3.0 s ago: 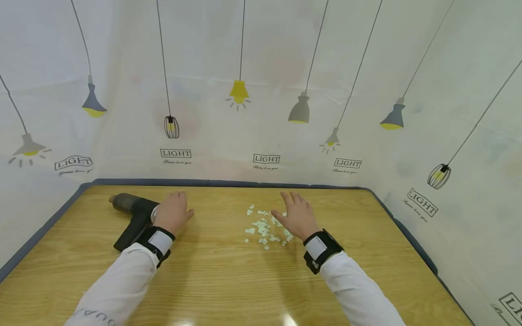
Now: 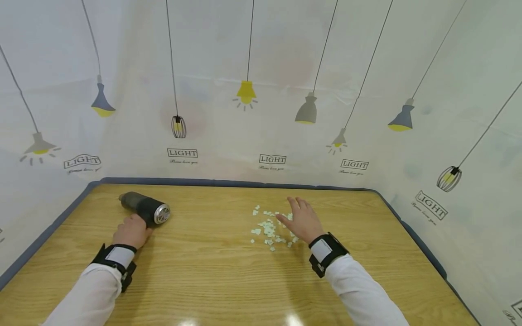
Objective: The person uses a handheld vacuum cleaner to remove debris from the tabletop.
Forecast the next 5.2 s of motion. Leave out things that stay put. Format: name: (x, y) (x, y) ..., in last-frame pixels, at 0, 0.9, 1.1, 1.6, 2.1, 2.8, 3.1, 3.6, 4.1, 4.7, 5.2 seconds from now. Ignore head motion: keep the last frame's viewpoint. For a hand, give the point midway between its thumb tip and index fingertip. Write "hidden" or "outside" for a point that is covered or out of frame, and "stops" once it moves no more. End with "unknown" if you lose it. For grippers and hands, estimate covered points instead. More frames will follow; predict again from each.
black handheld vacuum cleaner: (147, 209) (181, 193) (192, 193) (221, 195) (229, 200) (234, 202) (235, 204) (234, 210) (234, 214) stops
left hand: (149, 224) (183, 204) (194, 204) (216, 206) (224, 211) (230, 215) (230, 219) (229, 225) (227, 229) stops
right hand: (282, 204) (255, 195) (252, 193) (243, 195) (238, 197) (242, 201) (242, 207) (240, 215) (239, 218) stops

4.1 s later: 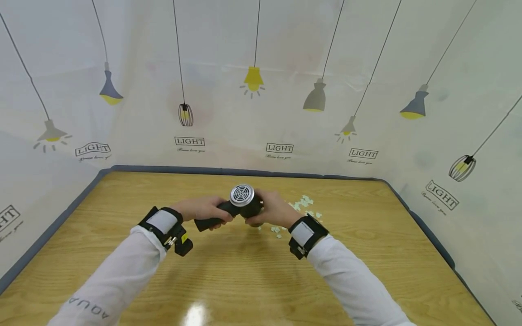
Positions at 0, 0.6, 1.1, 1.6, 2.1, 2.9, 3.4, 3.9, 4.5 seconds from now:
black handheld vacuum cleaner: (241, 203) (241, 205) (241, 204) (245, 205) (246, 206) (251, 206) (252, 206) (254, 206) (257, 207)
left hand: (235, 218) (233, 220) (235, 220) (238, 220) (240, 221) (244, 221) (245, 222) (247, 222) (251, 223)
right hand: (246, 207) (245, 210) (246, 209) (250, 210) (251, 210) (254, 209) (257, 210) (258, 211) (262, 212)

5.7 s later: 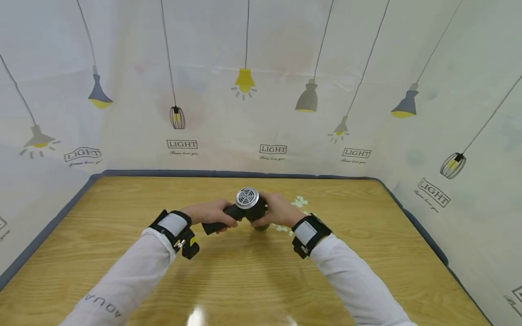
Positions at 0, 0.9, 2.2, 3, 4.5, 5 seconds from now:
black handheld vacuum cleaner: (246, 206) (241, 206) (246, 205) (250, 203) (258, 205) (262, 206)
left hand: (241, 222) (235, 221) (240, 219) (244, 217) (251, 220) (255, 221)
right hand: (252, 209) (246, 209) (252, 207) (254, 207) (262, 209) (266, 211)

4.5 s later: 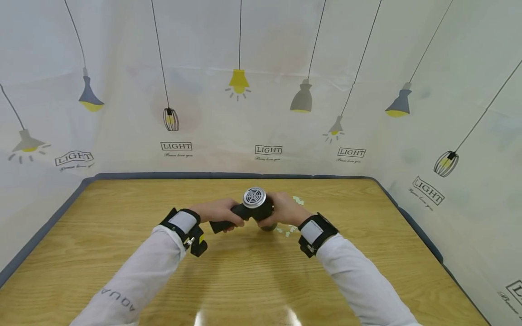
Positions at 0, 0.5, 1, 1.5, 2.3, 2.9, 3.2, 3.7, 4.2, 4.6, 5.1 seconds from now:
black handheld vacuum cleaner: (254, 206) (258, 207) (261, 207) (264, 208) (259, 206) (247, 204) (246, 203) (244, 202) (241, 200) stops
left hand: (247, 221) (251, 222) (254, 222) (256, 224) (253, 221) (242, 218) (240, 217) (238, 217) (236, 215) (236, 213) (238, 211)
right hand: (258, 210) (262, 212) (265, 213) (269, 213) (264, 210) (252, 207) (251, 206) (250, 204) (247, 203) (247, 202) (249, 199)

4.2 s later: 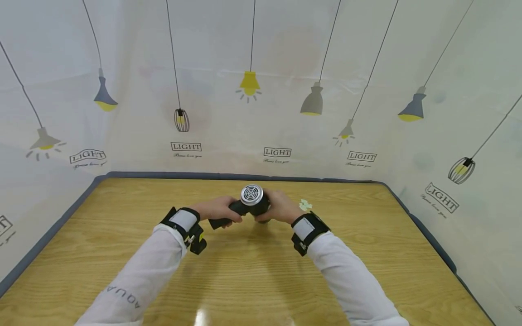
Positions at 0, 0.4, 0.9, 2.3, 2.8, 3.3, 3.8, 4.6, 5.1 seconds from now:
black handheld vacuum cleaner: (250, 202) (250, 201) (252, 199) (253, 195) (248, 194) (247, 194) (251, 193) (256, 192) (260, 192)
left hand: (245, 216) (244, 215) (246, 212) (248, 208) (242, 207) (242, 207) (245, 206) (251, 205) (254, 205)
right hand: (256, 205) (256, 204) (258, 201) (259, 196) (254, 194) (254, 193) (257, 192) (263, 192) (267, 192)

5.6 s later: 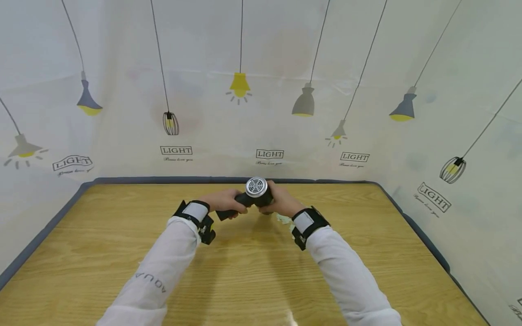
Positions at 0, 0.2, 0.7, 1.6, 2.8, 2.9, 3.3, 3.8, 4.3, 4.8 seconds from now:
black handheld vacuum cleaner: (254, 195) (256, 194) (259, 195) (262, 194) (261, 194) (260, 194) (255, 193) (249, 192) (245, 192) (243, 192)
left hand: (248, 209) (250, 209) (253, 207) (256, 208) (255, 207) (254, 207) (249, 205) (243, 204) (238, 204) (237, 205)

